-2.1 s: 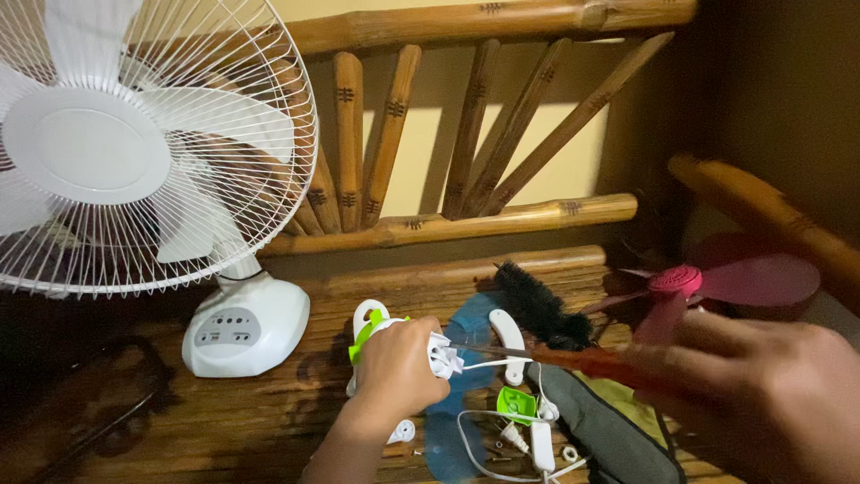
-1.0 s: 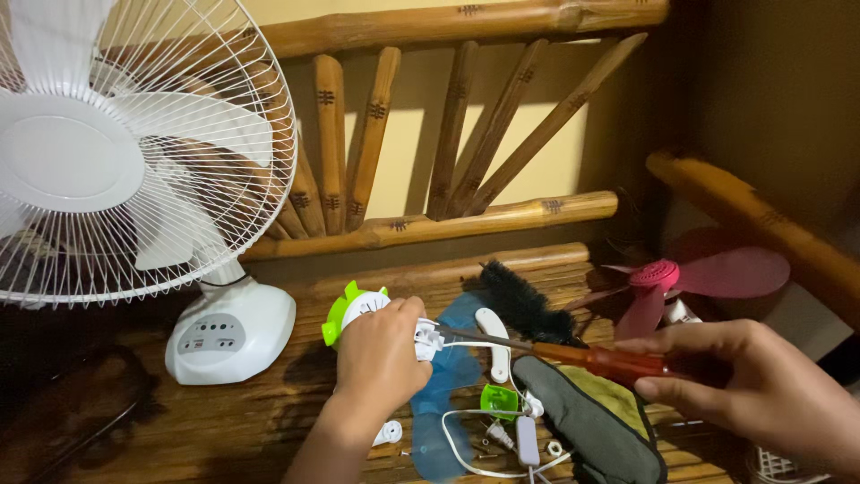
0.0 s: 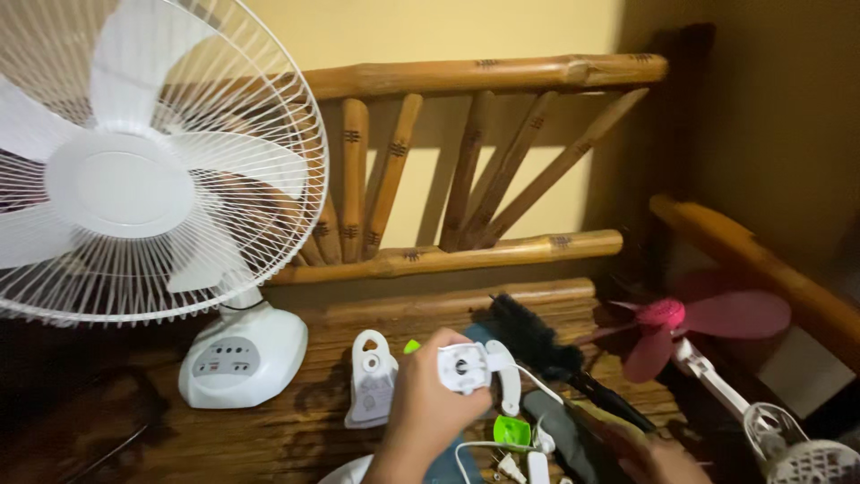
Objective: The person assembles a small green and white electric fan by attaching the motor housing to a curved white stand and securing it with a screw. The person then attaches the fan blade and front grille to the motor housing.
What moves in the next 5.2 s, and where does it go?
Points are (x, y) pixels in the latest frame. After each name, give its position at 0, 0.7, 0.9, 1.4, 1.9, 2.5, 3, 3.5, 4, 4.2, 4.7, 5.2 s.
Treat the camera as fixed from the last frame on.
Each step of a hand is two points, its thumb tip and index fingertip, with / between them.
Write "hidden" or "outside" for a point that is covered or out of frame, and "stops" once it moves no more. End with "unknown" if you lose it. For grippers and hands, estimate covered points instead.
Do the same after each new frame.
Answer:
green and white fan motor housing: (457, 366) (490, 356) (488, 336) (511, 356) (520, 322) (503, 324) (466, 331) (433, 330) (402, 337) (407, 339) (403, 337) (400, 333)
red-handled screwdriver: (591, 423) (596, 430) (598, 432) (606, 442) stops
green plastic cap: (512, 432) (512, 432) (512, 432) (512, 432) (512, 432) (512, 432) (512, 432) (512, 432) (512, 432) (512, 432) (512, 432) (514, 411)
left hand: (483, 387)/(471, 355) (531, 376)/(507, 344) (525, 362)/(505, 322) (506, 357)/(520, 334) (441, 322)/(468, 340) (505, 351)/(505, 320) (473, 326)/(488, 342) (442, 324)/(454, 344) (414, 334)/(416, 346) (417, 346)/(414, 352) (409, 350)/(417, 350) (410, 345)/(411, 355)
right hand: (618, 447)/(607, 416) (523, 370)/(512, 340) (533, 361)/(513, 331) (546, 394)/(524, 322) (548, 378)/(522, 332) (541, 364)/(532, 365) (507, 385)/(517, 362) (548, 372)/(543, 352) (611, 378)/(599, 357) (601, 439)/(575, 421) (545, 396)/(541, 390) (526, 415)/(531, 410)

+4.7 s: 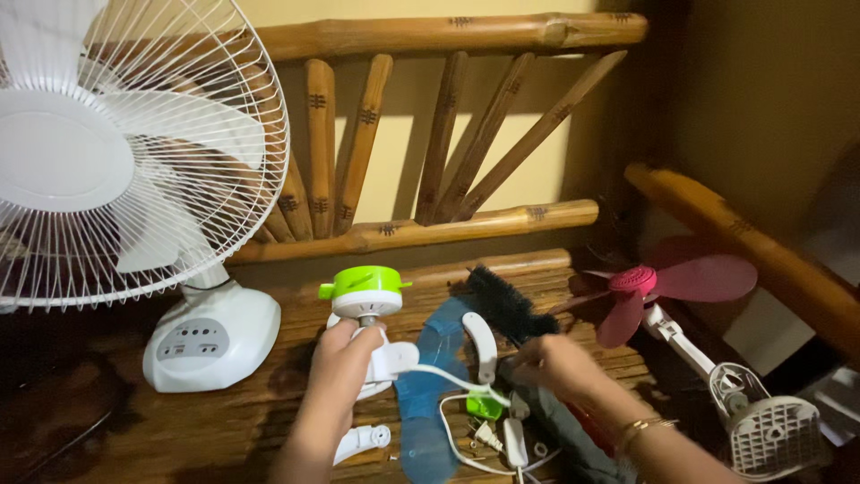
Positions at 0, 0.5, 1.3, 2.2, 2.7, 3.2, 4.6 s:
green and white fan motor housing: (371, 319) (368, 314) (415, 318) (456, 315) (441, 335) (395, 328) (447, 347)
green plastic cap: (484, 403) (486, 389) (544, 406) (544, 406) (544, 406) (542, 397) (472, 319)
left hand: (377, 331)/(386, 331) (378, 326)/(380, 336) (422, 315)/(423, 322) (440, 320)/(459, 318) (440, 362)/(445, 317) (402, 349)/(390, 312) (473, 362)/(449, 321)
right hand: (518, 372)/(515, 366) (500, 391)/(505, 386) (548, 347)/(549, 331) (496, 363)/(484, 338) (489, 342)/(462, 339) (544, 419)/(557, 398) (492, 343)/(476, 290)

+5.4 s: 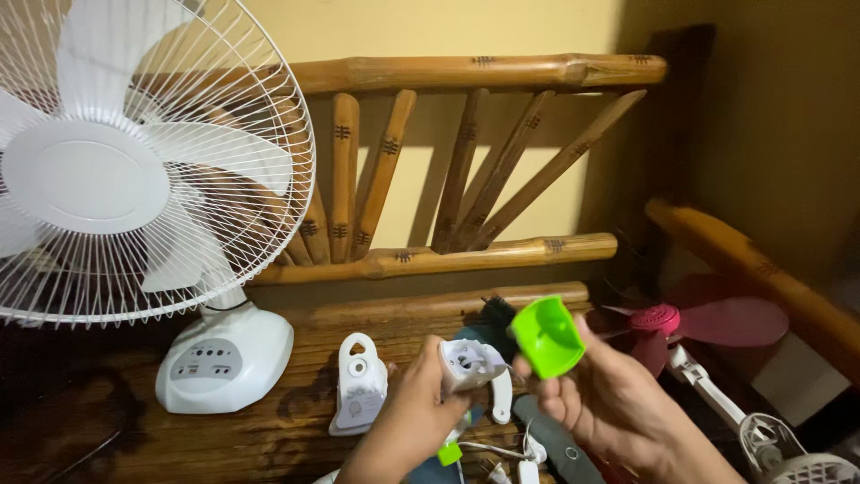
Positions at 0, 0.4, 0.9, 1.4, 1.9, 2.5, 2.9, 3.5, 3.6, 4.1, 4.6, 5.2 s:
green and white fan motor housing: (465, 374) (458, 383) (470, 388) (469, 396) (467, 403) (482, 401) (476, 402) (464, 385) (477, 360) (418, 339) (422, 339) (479, 356)
green plastic cap: (547, 336) (501, 344) (493, 353) (484, 360) (481, 370) (484, 334) (482, 347) (463, 336) (456, 359) (417, 410) (430, 417) (393, 423)
left hand: (467, 400)/(448, 355) (470, 401)/(447, 358) (482, 408)/(452, 370) (490, 407)/(457, 359) (485, 412)/(455, 370) (447, 313)/(480, 317) (464, 313)/(491, 329) (449, 312)/(461, 320) (445, 317)/(443, 311) (432, 357)/(434, 351) (439, 345)/(434, 349) (487, 390)/(467, 364)
right hand: (583, 316)/(527, 325) (525, 353)/(502, 326) (512, 371)/(493, 330) (504, 383)/(486, 338) (499, 395)/(486, 346) (484, 407)/(489, 304) (474, 410)/(479, 318) (496, 372)/(495, 362) (498, 381)/(498, 364) (455, 429)/(457, 366) (455, 387)/(448, 401) (504, 356)/(490, 312)

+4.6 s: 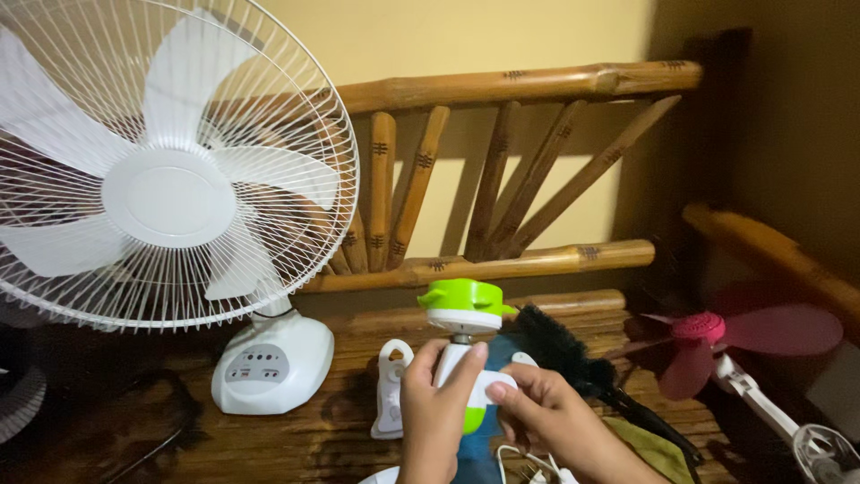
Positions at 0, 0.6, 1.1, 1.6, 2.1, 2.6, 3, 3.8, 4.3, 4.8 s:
green and white fan motor housing: (462, 343) (519, 360) (429, 356) (405, 377) (399, 366) (402, 337) (422, 302) (442, 291) (446, 302) (436, 302)
green plastic cap: (472, 418) (435, 423) (407, 426) (382, 448) (382, 430) (414, 387) (415, 362) (432, 346) (426, 356) (414, 356)
curved white stand half: (380, 477) (380, 477) (380, 477) (381, 479) (483, 338) (513, 412) (501, 389) (505, 366) (523, 368) (498, 333)
left hand: (479, 349)/(474, 353) (527, 393)/(507, 368) (442, 376)/(422, 362) (415, 394)/(399, 376) (404, 373)/(403, 369) (414, 358)/(409, 344) (431, 342)/(420, 311) (436, 326)/(439, 320) (433, 337)/(433, 319) (426, 337)/(421, 316)
right hand: (495, 390)/(487, 403) (544, 360)/(528, 318) (534, 363)/(522, 352) (438, 474)/(432, 443) (533, 354)/(534, 339) (531, 384)/(529, 370) (524, 409)/(534, 370) (532, 384)/(525, 347) (539, 367)/(529, 339) (504, 371)/(489, 309)

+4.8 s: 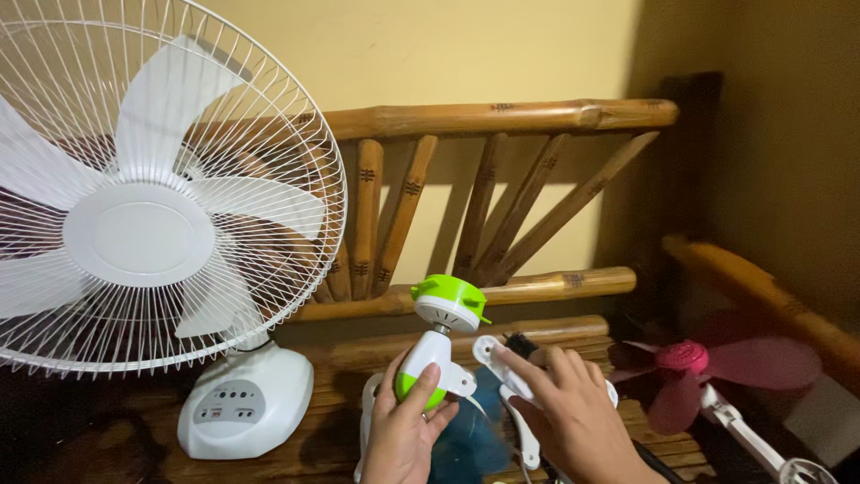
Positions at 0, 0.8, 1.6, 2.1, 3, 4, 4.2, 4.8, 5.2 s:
green and white fan motor housing: (439, 333) (460, 330) (446, 346) (443, 354) (436, 351) (469, 372) (461, 380) (367, 359) (372, 367)
green plastic cap: (418, 391) (437, 388) (417, 403) (414, 400) (422, 416) (432, 418) (450, 457) (382, 429) (390, 436)
curved white stand half: (527, 378) (522, 408) (509, 404) (577, 382) (533, 362) (543, 440) (548, 435) (482, 382) (475, 385)
left hand: (431, 370)/(423, 347) (451, 367)/(440, 344) (438, 383)/(422, 357) (431, 385)/(426, 363) (432, 395)/(429, 368) (478, 425)/(457, 381) (478, 433)/(464, 407) (400, 394)/(396, 384) (406, 398)/(397, 391)
right hand: (514, 406)/(498, 342) (509, 398)/(490, 378) (487, 429)/(482, 374) (580, 398)/(588, 382) (534, 379)/(533, 360) (496, 440)/(487, 435) (497, 446)/(488, 436) (537, 422)/(531, 403) (523, 444)/(514, 420)

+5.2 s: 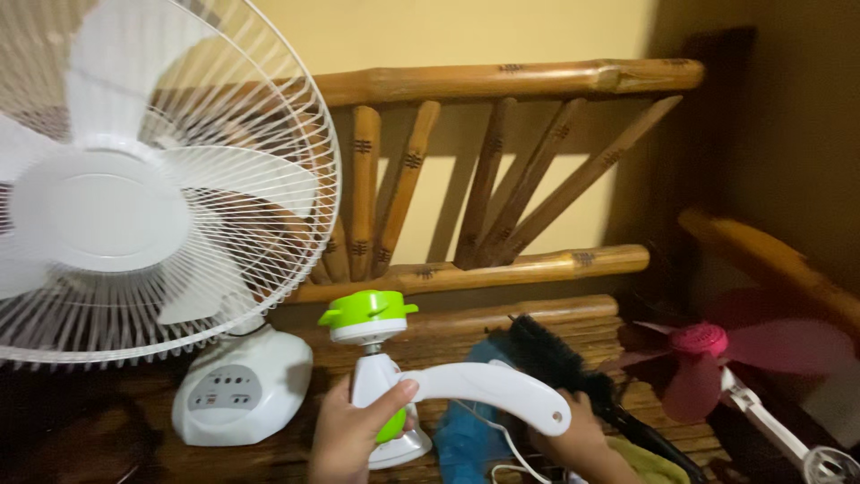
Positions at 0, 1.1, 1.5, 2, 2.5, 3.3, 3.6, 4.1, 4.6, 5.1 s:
green and white fan motor housing: (372, 352) (371, 334) (418, 351) (391, 346) (408, 345) (455, 359) (436, 356) (402, 348) (392, 343) (403, 335)
green plastic cap: (391, 425) (395, 403) (425, 426) (418, 407) (427, 408) (452, 437) (437, 430) (413, 420) (406, 416) (425, 399)
curved white stand half: (486, 382) (491, 355) (529, 413) (503, 356) (546, 395) (540, 412) (518, 418) (499, 387) (499, 379) (502, 352)
curved white stand half: (547, 382) (555, 381) (601, 394) (620, 473) (620, 473) (620, 473) (620, 473) (620, 473) (616, 462) (608, 426)
left hand: (408, 386)/(398, 377) (410, 364)/(401, 357) (451, 394)/(437, 381) (430, 369)/(418, 368) (433, 360)/(427, 366) (485, 412)/(470, 379) (464, 400)/(448, 373) (436, 385)/(420, 372) (429, 381)/(415, 368) (440, 365)/(426, 356)
right hand: (530, 427)/(521, 402) (576, 340)/(556, 341) (582, 367)/(574, 319) (515, 409)/(513, 376) (540, 405)/(535, 379) (521, 451)/(509, 392) (574, 346)/(580, 305) (594, 416)/(618, 413) (593, 425)/(612, 427) (582, 398)/(607, 404)

